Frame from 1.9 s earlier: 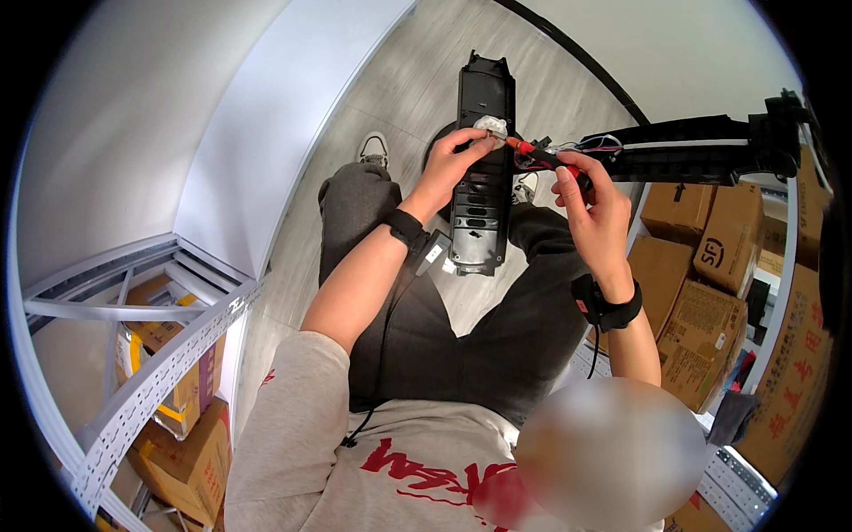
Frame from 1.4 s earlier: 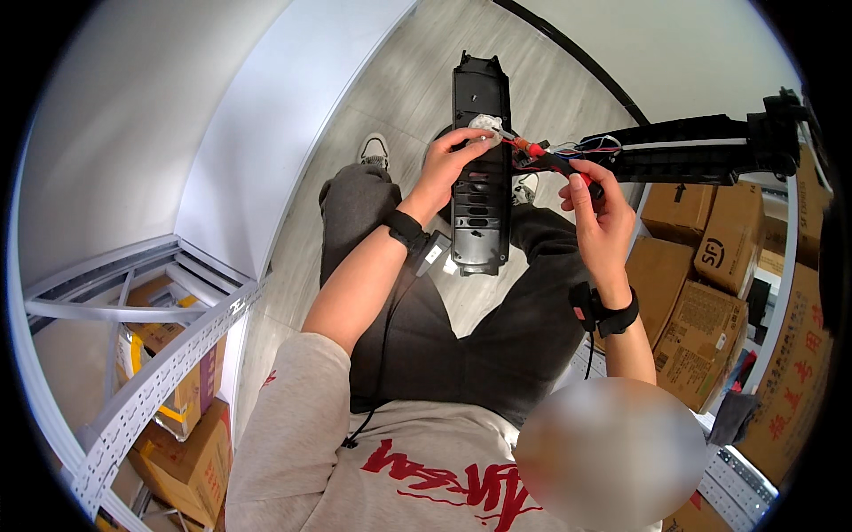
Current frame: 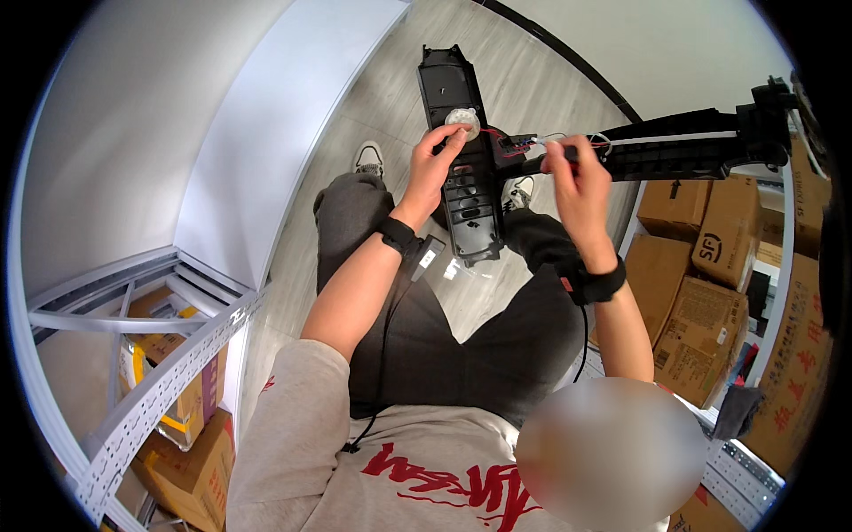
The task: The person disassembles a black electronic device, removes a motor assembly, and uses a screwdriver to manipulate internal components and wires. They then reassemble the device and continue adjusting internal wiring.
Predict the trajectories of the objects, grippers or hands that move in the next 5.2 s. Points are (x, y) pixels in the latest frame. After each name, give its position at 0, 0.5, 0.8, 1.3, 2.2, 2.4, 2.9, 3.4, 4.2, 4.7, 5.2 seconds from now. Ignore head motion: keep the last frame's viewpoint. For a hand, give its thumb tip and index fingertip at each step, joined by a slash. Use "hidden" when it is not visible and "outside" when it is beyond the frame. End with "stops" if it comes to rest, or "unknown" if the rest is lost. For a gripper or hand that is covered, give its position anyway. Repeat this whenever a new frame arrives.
long black plastic housing cover: (463, 157) (460, 151) (457, 151) (454, 151) (479, 169) stops
red and black screwdriver: (562, 152) (544, 157) (542, 155) (525, 169) (545, 194) (539, 201) (535, 200) (533, 203) (536, 203) (526, 195) (523, 194)
wired switch block with gray buttons: (516, 144) (512, 138) (509, 141) (501, 159) (500, 162) (497, 166) stops
left hand: (461, 133)/(468, 131) (458, 131)/(467, 127) (450, 128)/(458, 124) (444, 127)/(453, 122) (481, 147)/(487, 142) (483, 149)/(488, 145) (485, 153)/(490, 150) (490, 161)/(491, 151) stops
right hand: (546, 146)/(551, 151) (532, 161)/(543, 143) (518, 157)/(528, 136) (503, 176)/(516, 154) (510, 174)/(512, 168) (506, 179)/(506, 170) (504, 166)/(504, 171) (502, 163)/(503, 171) (502, 165)/(503, 173) (493, 201)/(502, 171) (491, 191)/(499, 173)

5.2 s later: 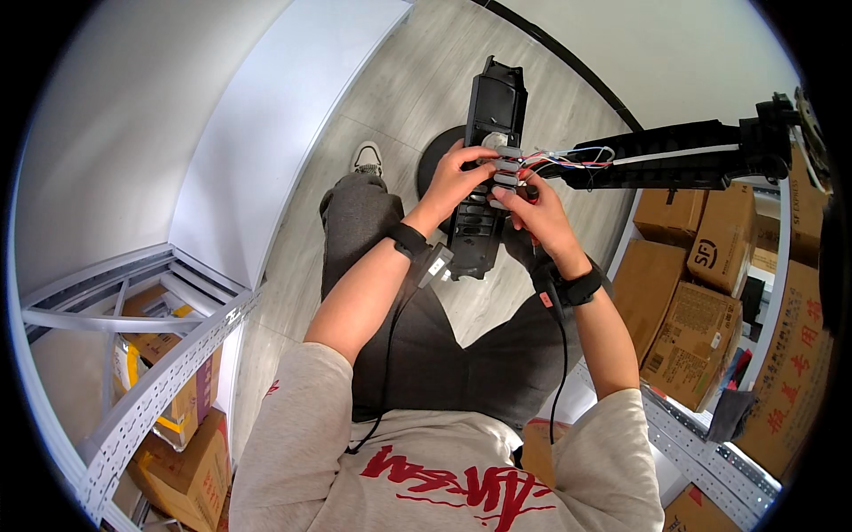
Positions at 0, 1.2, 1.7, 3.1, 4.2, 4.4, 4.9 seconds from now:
long black plastic housing cover: (487, 173) (489, 174) (480, 169) (471, 138) (476, 155) (483, 160) (483, 158)
red and black screwdriver: (526, 198) (528, 200) (544, 211) (566, 216) (574, 219) stops
wired switch block with gray buttons: (506, 177) (508, 176) (519, 180) (541, 180) (550, 164) (553, 161) (560, 172)
left hand: (493, 167)/(497, 158) (496, 168)/(501, 159) (487, 150)/(490, 146) (480, 140)/(482, 133) (479, 143)/(485, 140) (485, 151)/(492, 147) (479, 146)/(486, 142)
right hand: (495, 195)/(503, 177) (493, 206)/(504, 179) (510, 216)/(526, 178) (536, 198)/(553, 175) (559, 180)/(560, 170) (559, 176)/(561, 167) (552, 184)/(567, 167)

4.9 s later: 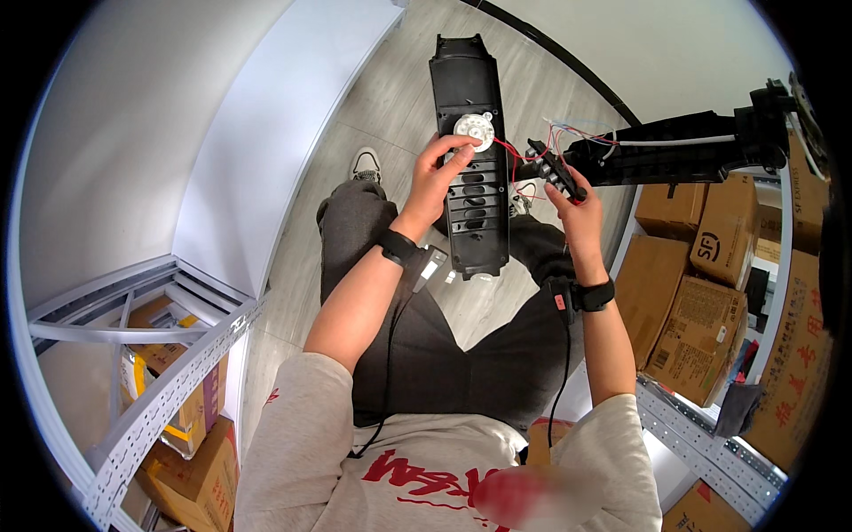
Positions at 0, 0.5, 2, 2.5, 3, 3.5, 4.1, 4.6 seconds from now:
long black plastic housing cover: (474, 161) (458, 140) (480, 154) stops
red and black screwdriver: (571, 213) (579, 227) (522, 212) (519, 214) (517, 220) (528, 220) (590, 231) (534, 211)
wired switch block with gray buttons: (554, 170) (548, 171) (498, 185) stops
right hand: (546, 183)/(560, 166) (562, 195)/(562, 174) (504, 215)/(512, 184) (502, 217)/(509, 185) (497, 220)/(503, 186) (503, 214)/(514, 183) (569, 210)/(561, 220) (507, 211)/(514, 199)

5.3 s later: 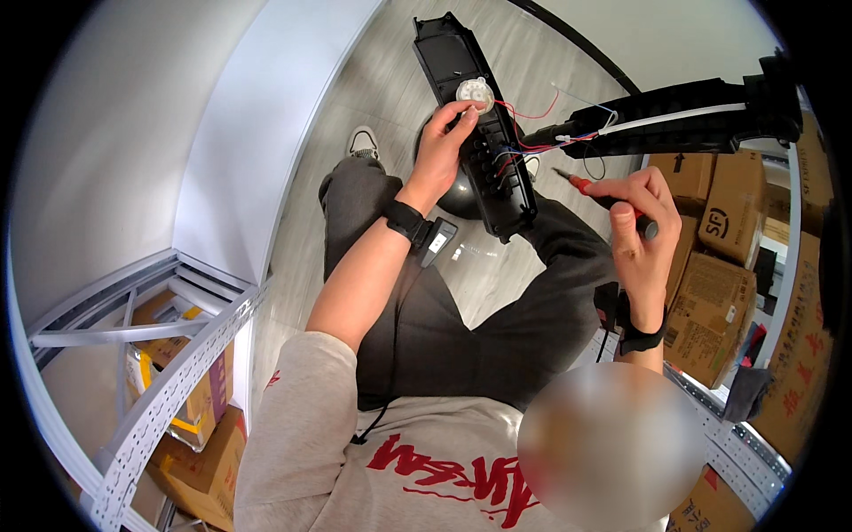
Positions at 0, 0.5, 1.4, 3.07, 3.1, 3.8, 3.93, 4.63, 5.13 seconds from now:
red and black screwdriver: (608, 201) (544, 148) (537, 152) (557, 153) (557, 153) (550, 156) (546, 156) (554, 156) (571, 212)
left hand: (471, 110)/(481, 105) (471, 110)/(488, 111) (466, 107)/(491, 107) (481, 122)/(486, 113) (480, 121)/(485, 113) (475, 121)/(481, 112) (473, 120)/(480, 112) (486, 128)/(487, 102) (473, 122)/(464, 86)
right hand: (590, 200)/(593, 190) (549, 160)/(552, 145) (548, 167)/(549, 154) (580, 162)/(570, 156) (581, 163)/(570, 157) (570, 164)/(560, 157) (562, 169)/(557, 156) (568, 170)/(567, 160) (581, 218)/(585, 210)

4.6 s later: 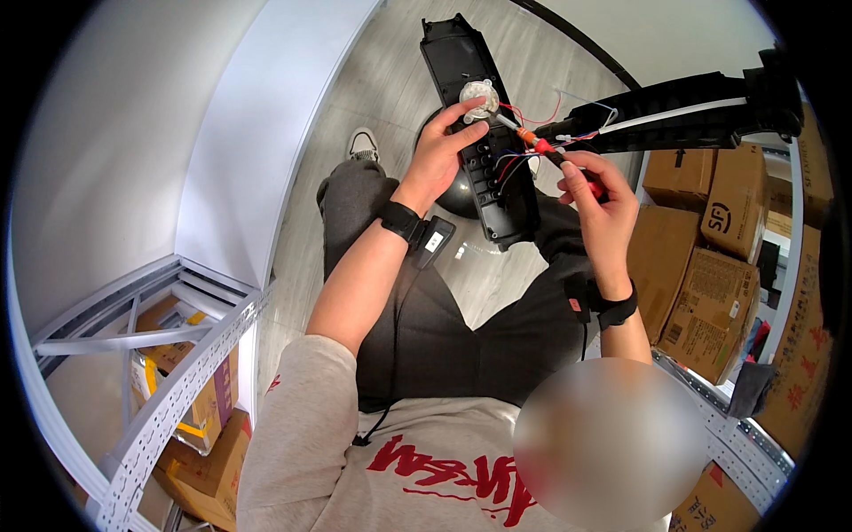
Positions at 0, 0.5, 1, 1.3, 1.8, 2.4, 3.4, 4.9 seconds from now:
long black plastic housing cover: (483, 133) (465, 119) (465, 119) (464, 120) (465, 120) hidden (464, 117) (465, 118)
red and black screwdriver: (552, 154) (571, 211) (560, 210) (554, 209) (548, 205) (550, 200) stops
left hand: (483, 127)/(483, 101) (470, 122)/(460, 85) unknown
right hand: (567, 169)/(565, 158) (581, 217)/(584, 208) (564, 215)/(568, 206) (557, 216)/(560, 205) (556, 214)/(564, 197) (558, 208)/(566, 196) (570, 211)/(578, 194) (570, 207)/(591, 204)

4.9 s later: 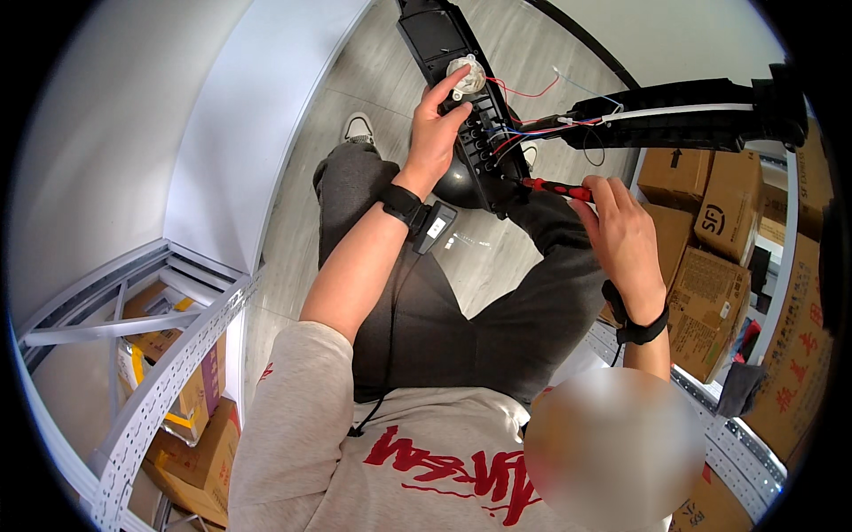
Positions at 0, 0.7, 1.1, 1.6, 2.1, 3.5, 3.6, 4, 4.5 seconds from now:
red and black screwdriver: (559, 189) (559, 190) (556, 194) (550, 195) (550, 194) (554, 201) (552, 199) (565, 195) (550, 87)
left hand: (472, 107)/(465, 68) (476, 107)/(467, 68) (471, 107)/(466, 69) (470, 107)/(467, 71) (469, 106)/(464, 69) (472, 107)/(466, 70) (471, 107)/(467, 73) (473, 108)/(469, 73) (476, 111)/(477, 84)
right hand: (574, 199)/(595, 197) (579, 204)/(589, 189) (579, 212)/(585, 195) (570, 212)/(585, 207) (569, 207)/(590, 207) (567, 211)/(594, 222) (563, 209)/(592, 221) (580, 205)/(605, 216) (575, 112)/(592, 106)

